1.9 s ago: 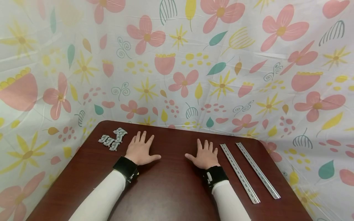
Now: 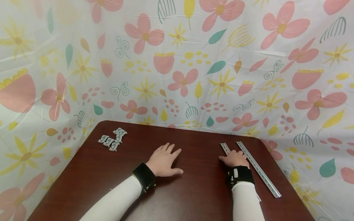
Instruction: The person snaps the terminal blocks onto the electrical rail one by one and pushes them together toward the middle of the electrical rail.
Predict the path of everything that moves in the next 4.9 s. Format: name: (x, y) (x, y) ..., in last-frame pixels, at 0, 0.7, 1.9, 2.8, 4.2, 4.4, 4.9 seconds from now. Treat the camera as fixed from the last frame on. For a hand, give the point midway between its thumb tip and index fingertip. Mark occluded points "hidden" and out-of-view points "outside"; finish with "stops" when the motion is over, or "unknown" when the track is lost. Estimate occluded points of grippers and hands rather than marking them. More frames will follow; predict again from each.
slotted silver metal rail: (239, 170) (238, 170) (232, 166) (209, 161) (174, 160) (171, 160) (166, 160)
left hand: (187, 160) (201, 165) (200, 161) (195, 156) (174, 162) (170, 161) (157, 160)
right hand: (233, 155) (238, 167) (238, 164) (210, 158) (182, 162) stops

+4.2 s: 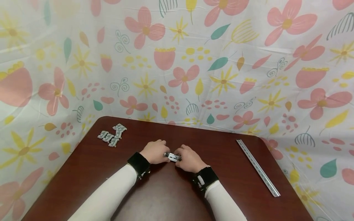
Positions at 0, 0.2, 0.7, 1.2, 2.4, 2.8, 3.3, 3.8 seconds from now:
slotted silver metal rail: (174, 158) (171, 158) (165, 157) stops
left hand: (174, 159) (169, 159) (157, 157) (155, 159) (152, 160) (151, 160) (143, 149) (120, 135)
right hand: (181, 160) (182, 160) (183, 160) (186, 160) stops

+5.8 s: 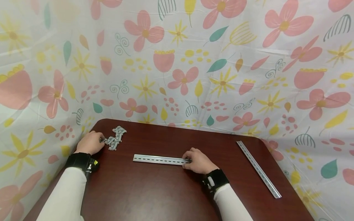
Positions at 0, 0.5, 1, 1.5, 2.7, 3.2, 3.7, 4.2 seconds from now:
gray terminal block: (102, 139) (102, 140) (108, 135) (119, 135) (146, 145) (155, 151) (162, 157) (164, 159)
left hand: (108, 141) (108, 141) (114, 136) (126, 137) (153, 147) (162, 153) (169, 160) (169, 162)
right hand: (188, 164) (188, 164) (189, 164) (188, 163) (186, 158) (182, 157) (179, 159) (176, 160)

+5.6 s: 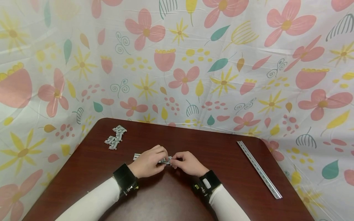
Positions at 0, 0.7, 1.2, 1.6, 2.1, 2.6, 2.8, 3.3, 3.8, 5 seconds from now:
gray terminal block: (166, 160) (170, 152) (170, 150) (170, 150) (169, 149) (170, 149) (170, 151) (170, 154) (171, 157) (167, 159)
left hand: (171, 163) (172, 153) (172, 155) (172, 156) (170, 155) (171, 155) (172, 156) (172, 160) (172, 163) (161, 161)
right hand: (176, 163) (179, 156) (179, 154) (179, 154) (178, 153) (179, 152) (178, 152) (177, 156) (177, 158) (175, 157)

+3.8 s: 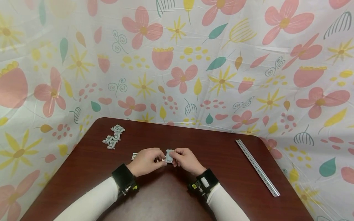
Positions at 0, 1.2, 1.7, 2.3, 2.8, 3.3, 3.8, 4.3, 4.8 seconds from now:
gray terminal block: (169, 156) (166, 158) (163, 158) (162, 159) hidden hidden hidden hidden hidden
left hand: (171, 162) (160, 160) stops
right hand: (176, 157) (173, 156) (170, 154) (169, 155) (169, 157) stops

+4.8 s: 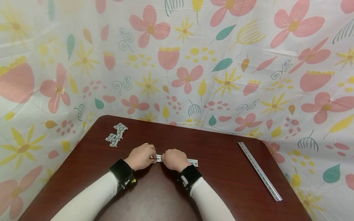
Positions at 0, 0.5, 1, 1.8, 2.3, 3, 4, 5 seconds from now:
gray terminal block: (114, 142) (114, 142) (114, 142) hidden hidden hidden hidden (131, 138)
left hand: (161, 162) (161, 159) (146, 144) (122, 142) (121, 142) (121, 142) (123, 145) (135, 142)

